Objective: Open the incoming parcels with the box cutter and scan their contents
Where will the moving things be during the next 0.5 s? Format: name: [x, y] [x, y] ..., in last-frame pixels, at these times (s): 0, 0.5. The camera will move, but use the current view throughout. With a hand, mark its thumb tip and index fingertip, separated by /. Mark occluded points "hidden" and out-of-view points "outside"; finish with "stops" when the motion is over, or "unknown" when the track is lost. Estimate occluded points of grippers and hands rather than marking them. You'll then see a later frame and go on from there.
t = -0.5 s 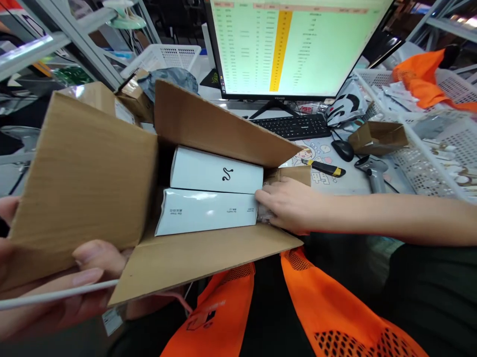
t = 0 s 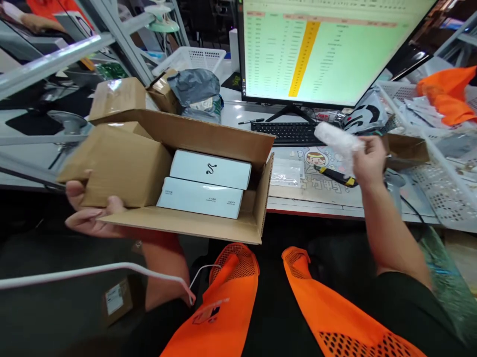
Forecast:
small white bottle in plastic wrap: [337, 141] [304, 183]
right hand: [353, 147]/[354, 142] [286, 180]/[272, 163]

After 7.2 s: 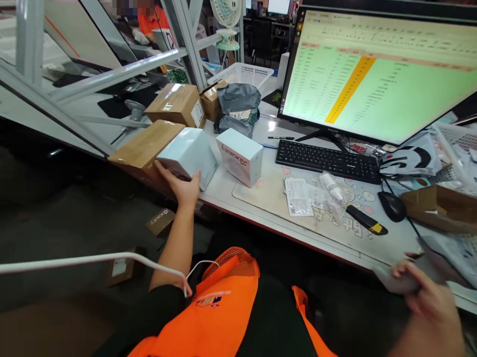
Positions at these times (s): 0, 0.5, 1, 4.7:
pale blue product box with small text: [187, 158] [210, 180] [186, 161] hidden
grey handheld barcode scanner: [414, 273] [291, 233] [305, 237] [438, 252]
left hand: [198, 172]/[154, 162] [214, 202]/[169, 188] [240, 173]/[219, 156] [254, 180]/[256, 179]
right hand: [395, 259]/[398, 261] [290, 251]/[285, 233] [294, 254]/[293, 238] [435, 262]/[440, 257]

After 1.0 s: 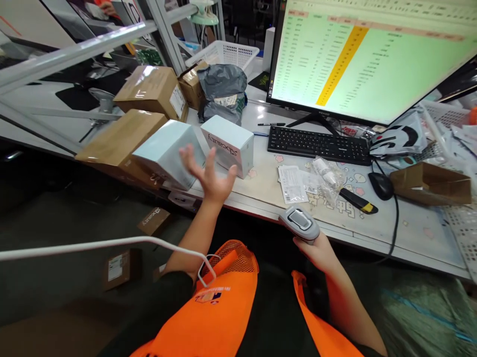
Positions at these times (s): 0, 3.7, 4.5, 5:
flat white sachet packet: [294, 184] [294, 184] [289, 170] [297, 174]
grey handheld barcode scanner: [300, 222] [420, 223] [450, 240] [404, 234]
left hand: [230, 164]/[206, 146] [246, 170]/[248, 169] [283, 166]/[280, 162] [294, 174]/[280, 170]
right hand: [291, 240]/[289, 224] [417, 232]/[422, 228] [421, 243]/[427, 233] unknown

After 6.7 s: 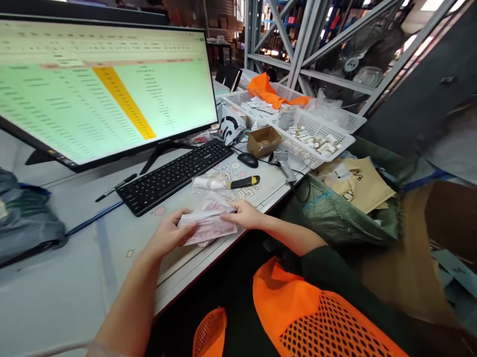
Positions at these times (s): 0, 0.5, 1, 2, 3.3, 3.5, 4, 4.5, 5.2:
small white bottle in plastic wrap: [210, 182] [210, 182] [220, 184] hidden hidden hidden hidden hidden hidden
left hand: [199, 222]/[194, 218] [190, 210]/[190, 210] [214, 194]/[218, 178] [185, 196]/[178, 188] [161, 201]/[157, 195] [164, 201]/[160, 195] [167, 204]/[164, 197] [169, 204]/[163, 196] [174, 205]/[161, 193]
right hand: [218, 222]/[220, 220] [263, 103]/[257, 110] [258, 175]/[255, 174] [299, 113]/[299, 110] [242, 166]/[242, 155] stops

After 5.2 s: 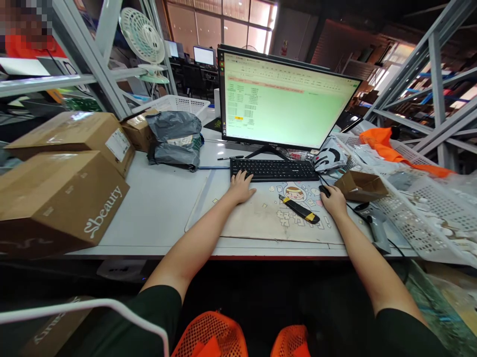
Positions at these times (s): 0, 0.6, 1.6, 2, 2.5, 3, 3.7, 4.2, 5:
left hand: [254, 189]/[252, 175] [257, 183]/[251, 173] stops

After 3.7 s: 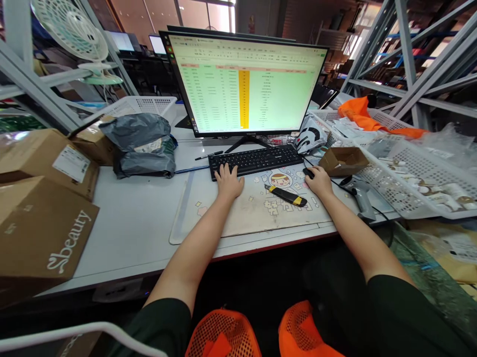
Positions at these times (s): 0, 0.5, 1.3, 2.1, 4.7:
sealed brown beauty parcel: [41, 236] [41, 236] [41, 236] [41, 236] [168, 222]
right hand: [307, 176]/[306, 168] [307, 175]/[310, 165] [308, 174]/[309, 168] [307, 175]/[309, 168] [263, 213]/[262, 197]

